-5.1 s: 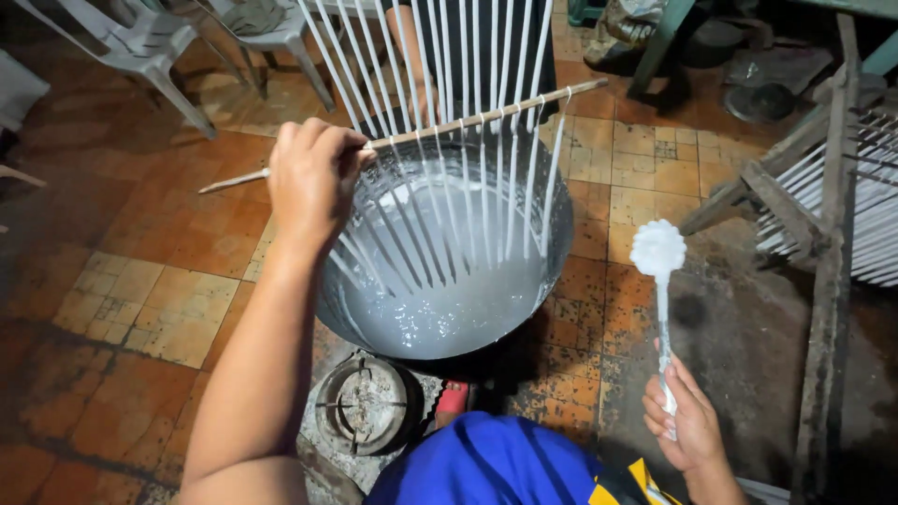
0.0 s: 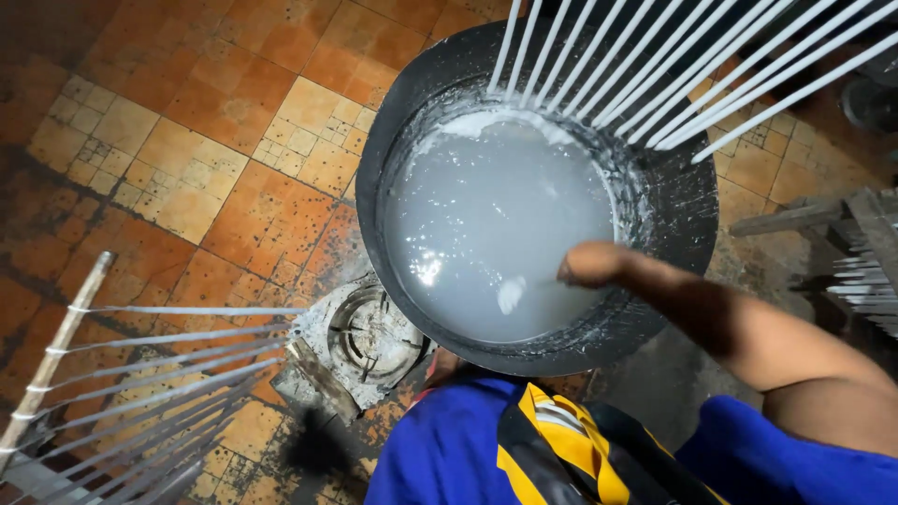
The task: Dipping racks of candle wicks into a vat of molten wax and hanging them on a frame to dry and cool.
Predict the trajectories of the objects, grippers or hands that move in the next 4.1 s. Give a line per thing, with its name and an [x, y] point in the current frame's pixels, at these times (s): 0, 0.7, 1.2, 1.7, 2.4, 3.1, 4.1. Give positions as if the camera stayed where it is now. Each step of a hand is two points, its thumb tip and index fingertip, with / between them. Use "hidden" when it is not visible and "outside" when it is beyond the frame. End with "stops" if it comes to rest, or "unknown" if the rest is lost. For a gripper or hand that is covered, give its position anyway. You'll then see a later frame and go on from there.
wooden rod with hanging white candles: hidden hidden hidden hidden [572, 221] [549, 246] [519, 206]
wax-coated metal ladle: [536, 286] [492, 236] [458, 197] [582, 338] outside outside [806, 460]
right hand: [557, 280]/[565, 280] [459, 201]/[457, 204] [486, 220]/[484, 218] [613, 433]/[591, 392] outside outside outside/[750, 483]

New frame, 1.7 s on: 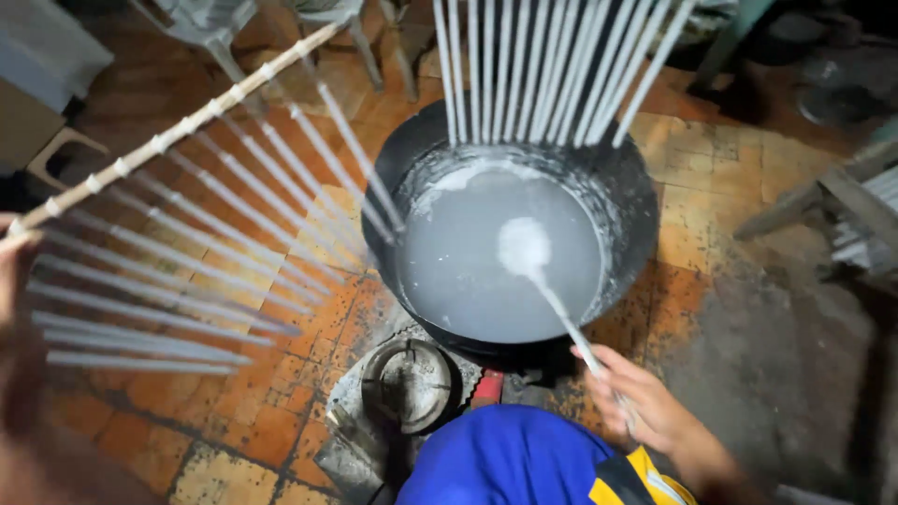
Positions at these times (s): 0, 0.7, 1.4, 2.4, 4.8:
wooden rod with hanging white candles: hidden [477, 168] [516, 239] [509, 239] [553, 237]
wax-coated metal ladle: [554, 302] [866, 431] outside [814, 391] hidden
right hand: [599, 376]/[577, 351] outside [867, 480]/[851, 444] [768, 446]/[768, 425] unknown

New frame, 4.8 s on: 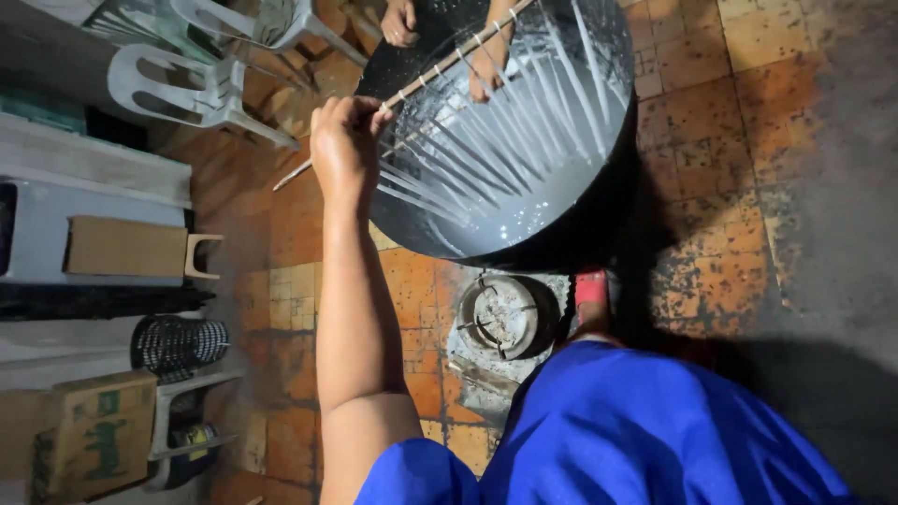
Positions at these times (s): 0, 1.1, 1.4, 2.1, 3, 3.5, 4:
wooden rod with hanging white candles: [470, 126] [428, 108] [400, 97] [410, 106] [368, 109] [386, 111] [432, 86]
left hand: [394, 112]/[378, 110] [341, 113]/[325, 113] [317, 105]/[308, 104] [317, 94]/[308, 89] [230, 122]/[222, 104] [245, 125]/[238, 120] [317, 175]/[284, 126]

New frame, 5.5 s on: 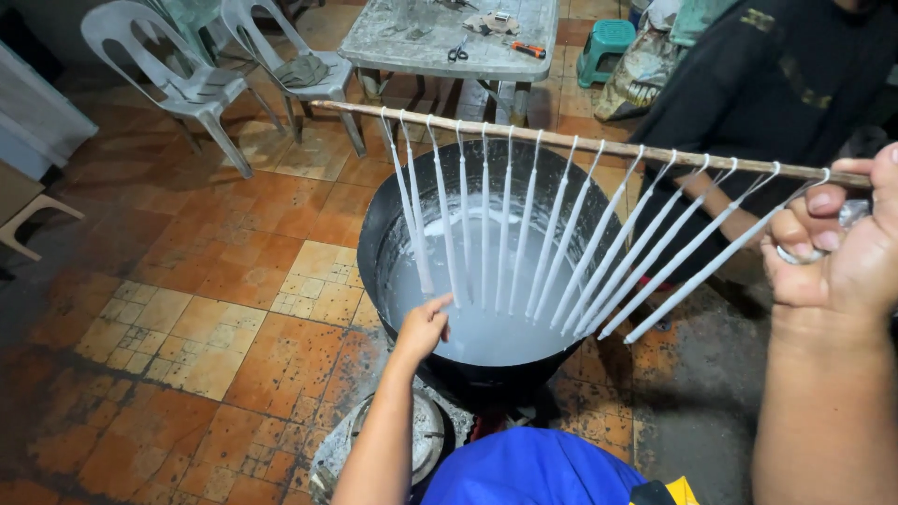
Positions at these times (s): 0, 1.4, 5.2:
wooden rod with hanging white candles: [561, 210] [440, 158] hidden
left hand: [440, 316]/[454, 295] [199, 120]/[194, 96] unknown
right hand: [891, 152]/[846, 174] outside/[644, 28] [462, 310]/[459, 316]

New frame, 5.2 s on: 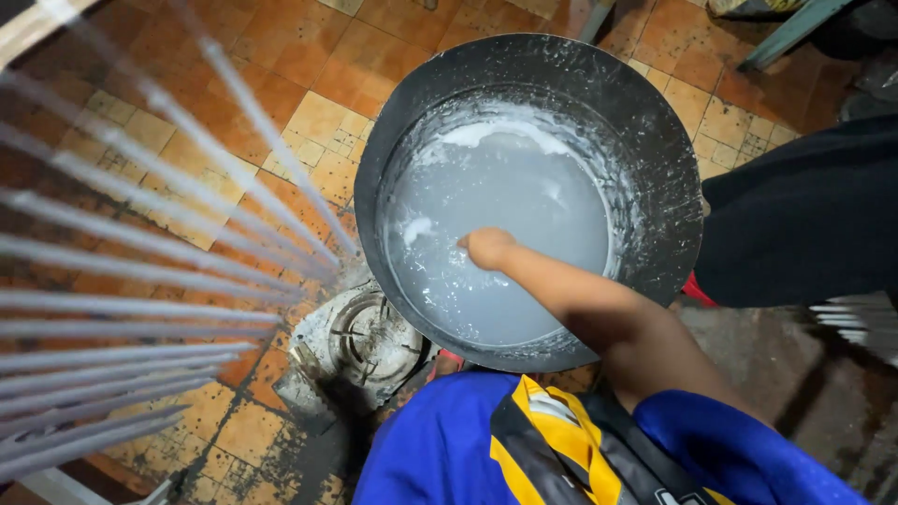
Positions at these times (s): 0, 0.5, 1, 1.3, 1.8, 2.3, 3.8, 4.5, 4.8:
wooden rod with hanging white candles: hidden hidden [562, 32] [598, 185] [538, 252] [531, 218] outside outside [571, 52]
wax-coated metal ladle: [442, 236] [550, 277] [613, 330] [617, 345] [616, 338] [609, 328] [623, 298] [653, 311] [661, 337]
right hand: [470, 247]/[465, 251] [589, 309]/[592, 311] [659, 391]/[640, 362] [660, 406]/[642, 379] [661, 402]/[637, 381] [642, 393]/[622, 362] [651, 388]/[653, 353] [656, 399]/[641, 368] [646, 432]/[644, 391]

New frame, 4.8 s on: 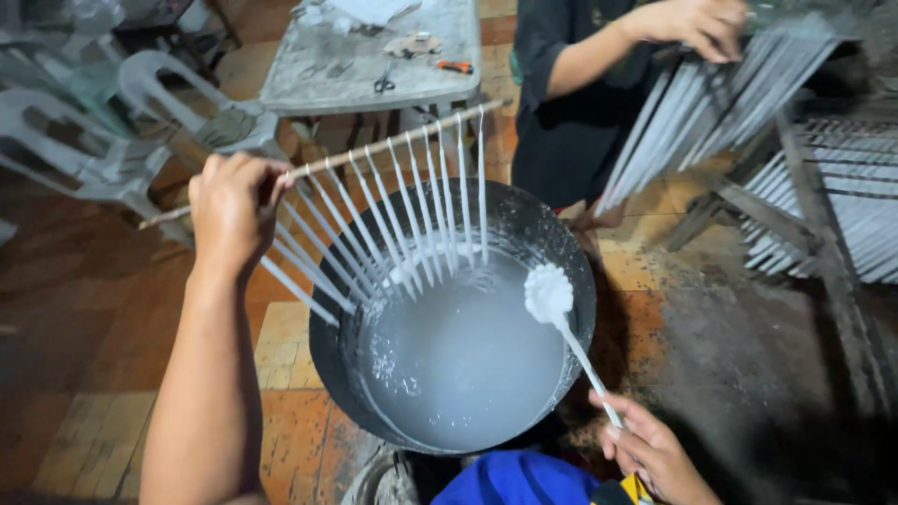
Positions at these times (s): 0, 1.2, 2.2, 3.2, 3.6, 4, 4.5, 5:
wooden rod with hanging white candles: [379, 203] outside outside outside outside outside outside outside
wax-coated metal ladle: [575, 346] outside outside hidden hidden hidden hidden hidden
left hand: [294, 178]/[287, 177] outside/[805, 481] outside outside/[814, 493] outside/[749, 472] outside/[696, 466] outside/[651, 493] outside/[793, 463]

